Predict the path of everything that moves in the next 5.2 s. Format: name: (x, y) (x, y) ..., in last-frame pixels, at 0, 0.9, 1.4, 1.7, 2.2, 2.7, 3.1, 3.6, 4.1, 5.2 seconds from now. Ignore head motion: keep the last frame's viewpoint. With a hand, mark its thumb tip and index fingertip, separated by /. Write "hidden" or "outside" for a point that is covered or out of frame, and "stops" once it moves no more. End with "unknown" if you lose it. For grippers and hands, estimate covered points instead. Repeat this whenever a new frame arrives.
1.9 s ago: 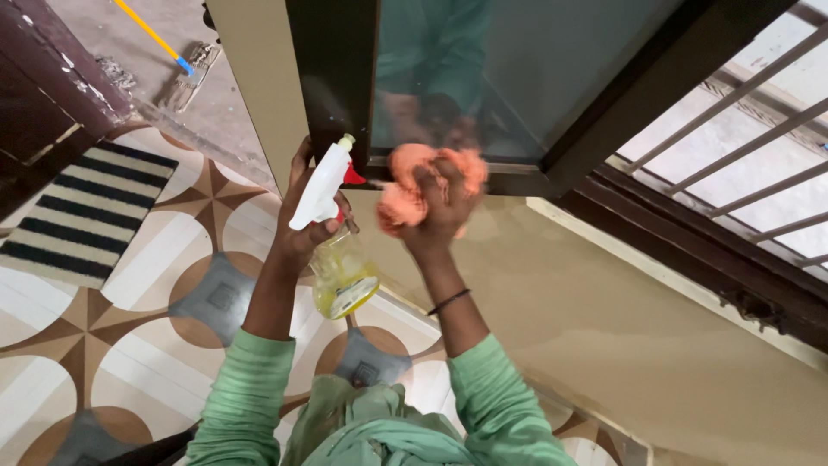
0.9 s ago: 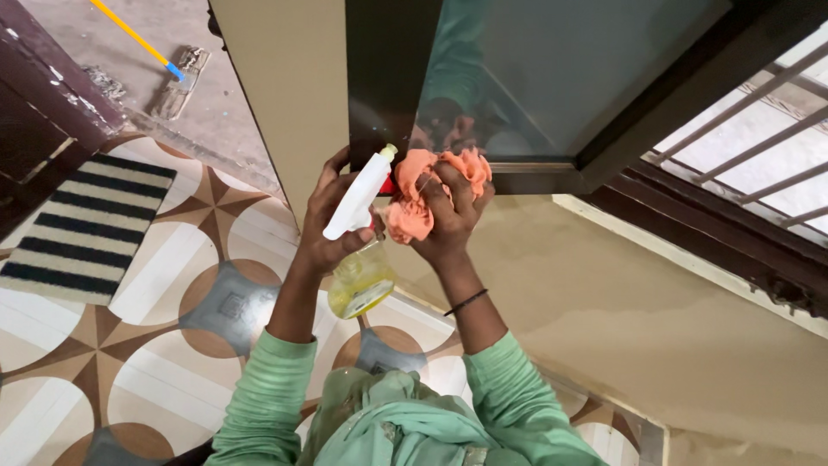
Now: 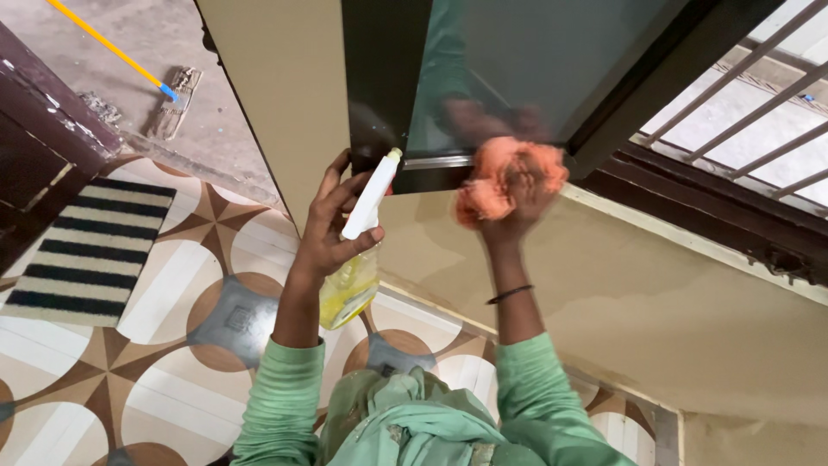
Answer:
orange cleaning cloth: (510, 177) (551, 175) (425, 192) (535, 179) (442, 192) (534, 178) (440, 195) (453, 189) (543, 180) (420, 193)
right hand: (442, 188)/(471, 165) (471, 182)/(502, 163) (396, 206)/(420, 179) (501, 176)/(531, 162) (421, 198)/(441, 175) (504, 178)/(541, 161) (424, 205)/(439, 176) (436, 196)/(451, 170) (523, 175)/(546, 159) (410, 209)/(424, 177)

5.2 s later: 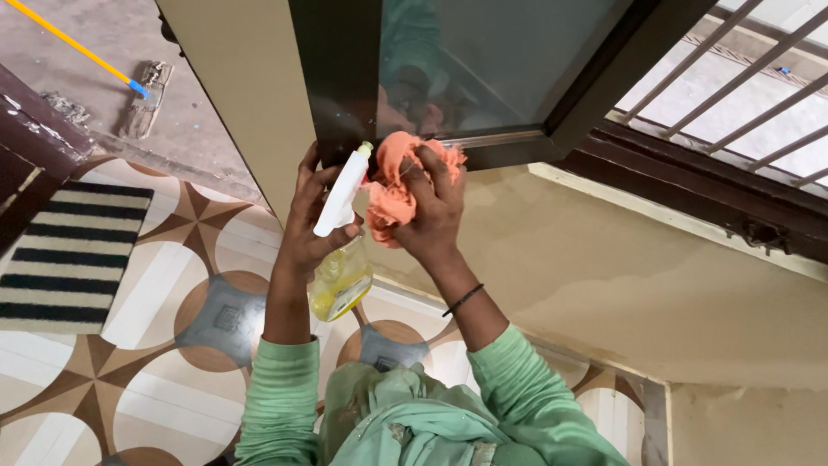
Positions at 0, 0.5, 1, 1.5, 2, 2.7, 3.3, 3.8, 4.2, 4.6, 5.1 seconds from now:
spray bottle with yellow liquid: (339, 245) (334, 248) (333, 266) (337, 266) (341, 277) (344, 275) (356, 272) stops
orange cleaning cloth: (410, 181) (510, 157) (384, 141) (381, 63) (560, 135) (541, 111) (473, 87) outside (547, 142) (626, 42) (534, 158)
left hand: (360, 229)/(345, 165) (361, 231)/(346, 168) (289, 219)/(324, 192) (302, 227)/(324, 192) (303, 243)/(321, 199) (299, 246)/(315, 200) (299, 245)/(326, 230) (301, 241)/(327, 210) (297, 250)/(328, 237) (301, 252)/(336, 226) (302, 255)/(334, 243)
right hand: (401, 199)/(413, 165) (488, 147)/(513, 128) (360, 157)/(359, 129) (358, 72)/(365, 35) (532, 134)/(555, 102) (493, 128)/(505, 108) (448, 104)/(452, 102) outside (521, 129)/(548, 120) (567, 64)/(615, 36) (522, 141)/(556, 132)

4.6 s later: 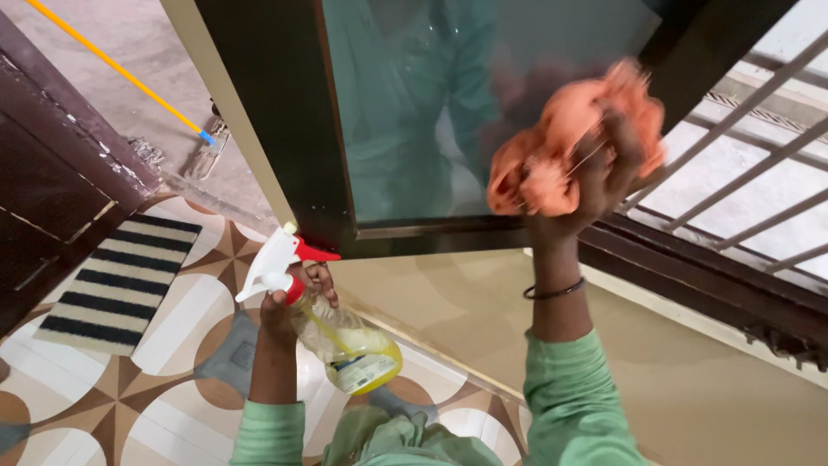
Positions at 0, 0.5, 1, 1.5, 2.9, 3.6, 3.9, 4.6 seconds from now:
orange cleaning cloth: (577, 142) (505, 235) (568, 125) (491, 223) (392, 222) (398, 217) (528, 97) (545, 98)
left hand: (278, 296)/(321, 275) (278, 299)/(314, 291) (284, 298)/(320, 285) (283, 299)/(318, 286) (289, 284)/(314, 257) (294, 281)/(321, 254) (294, 285)/(329, 275) (281, 286)/(318, 267)
right hand: (524, 156)/(568, 136) (495, 217)/(527, 212) (535, 141)/(581, 131) (466, 211)/(493, 204) (366, 223)/(370, 212) (376, 209)/(388, 201) (467, 88)/(488, 76) (490, 99)/(521, 85)

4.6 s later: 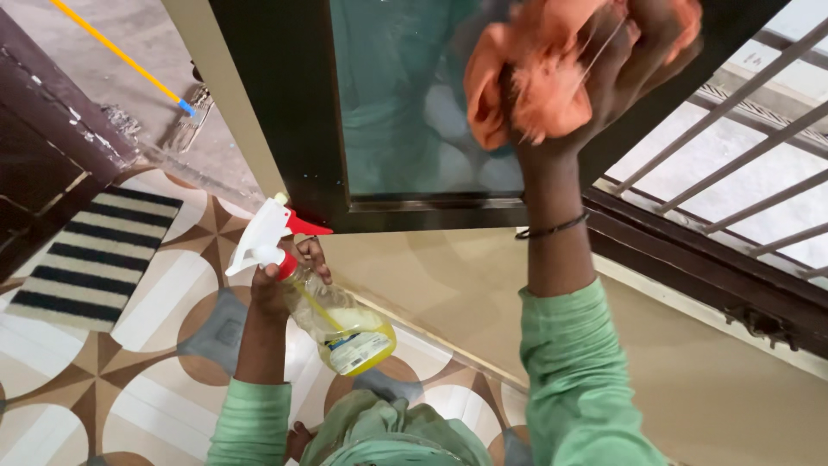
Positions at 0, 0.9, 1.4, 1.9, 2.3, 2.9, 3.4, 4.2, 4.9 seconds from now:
spray bottle with yellow liquid: (320, 302) (316, 301) (316, 303) (319, 294) (321, 303) (295, 306) (378, 355) (441, 301) (516, 297)
orange cleaning cloth: (559, 65) (499, 164) (521, 107) (446, 193) (418, 148) (393, 237) (455, 227) (427, 208) (424, 186)
left hand: (271, 269)/(310, 249) (265, 270)/(293, 221) (266, 268)/(295, 221) (266, 259)/(298, 223) (275, 270)/(304, 218) (309, 282)/(280, 231) (402, 366)/(411, 286) (455, 293)/(417, 235) (436, 209)/(446, 187)
right hand: (498, 66)/(533, 49) (453, 152)/(501, 142) (482, 68)/(532, 48) (418, 190)/(445, 181) (383, 137)/(414, 117) (375, 253)/(399, 225) (436, 252)/(475, 220) (413, 333)/(455, 253) (487, 306)/(538, 254)

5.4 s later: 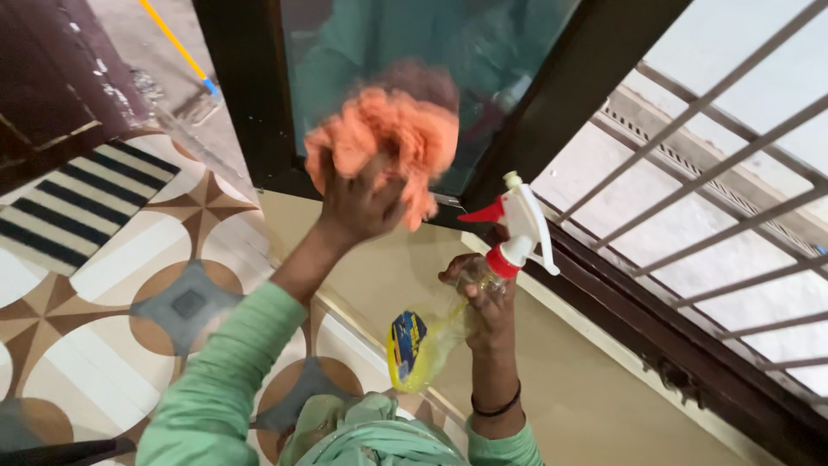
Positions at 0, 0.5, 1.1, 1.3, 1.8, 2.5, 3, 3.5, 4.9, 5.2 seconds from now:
spray bottle with yellow liquid: (463, 304) (475, 309) (506, 284) (512, 287) (521, 273) (520, 281) (484, 327) (464, 320) stops
orange cleaning cloth: (383, 146) (401, 165) (423, 232) (423, 232) (437, 234) (440, 210) (414, 206) (327, 158) (357, 90) (401, 181)
left hand: (406, 183)/(404, 162) (408, 195)/(410, 181) (414, 261)/(423, 261) (419, 264)/(425, 260) (433, 269)/(439, 266) (433, 242)/(453, 237) (413, 231)/(430, 224) (353, 186)/(343, 167) (401, 99)/(381, 55) (396, 207)/(407, 196)
right hand: (464, 290)/(480, 246) (476, 306)/(482, 259) (489, 265)/(490, 223) (492, 267)/(495, 213) (499, 253)/(509, 198) (500, 262)/(517, 213) (478, 314)/(514, 245) (453, 311)/(488, 245) (451, 316)/(471, 255) (449, 316)/(470, 257)

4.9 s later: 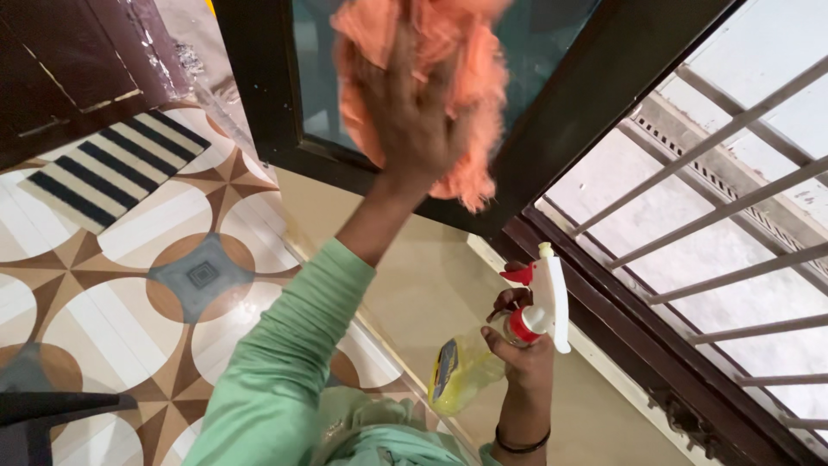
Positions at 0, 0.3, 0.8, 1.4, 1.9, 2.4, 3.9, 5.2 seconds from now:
spray bottle with yellow liquid: (495, 347) (493, 348) (497, 351) (503, 356) (487, 366) (489, 360) (479, 374) (491, 378)
orange cleaning cloth: (424, 88) (447, 186) (464, 71) (512, 227) (450, 190) (510, 232) (487, 230) (548, 141)
left hand: (470, 104)/(459, 54) (438, 212)/(452, 203) (524, 104)/(514, 36) (498, 247)/(526, 237) (441, 219)/(452, 211) (505, 255)/(516, 250) (486, 251)/(497, 248) (600, 132)/(621, 79)
right hand: (485, 338)/(514, 276) (482, 337)/(512, 277) (488, 338)/(512, 306) (500, 341)/(546, 295) (484, 353)/(521, 320) (482, 344)/(526, 300) (470, 361)/(514, 317) (489, 365)/(527, 334)

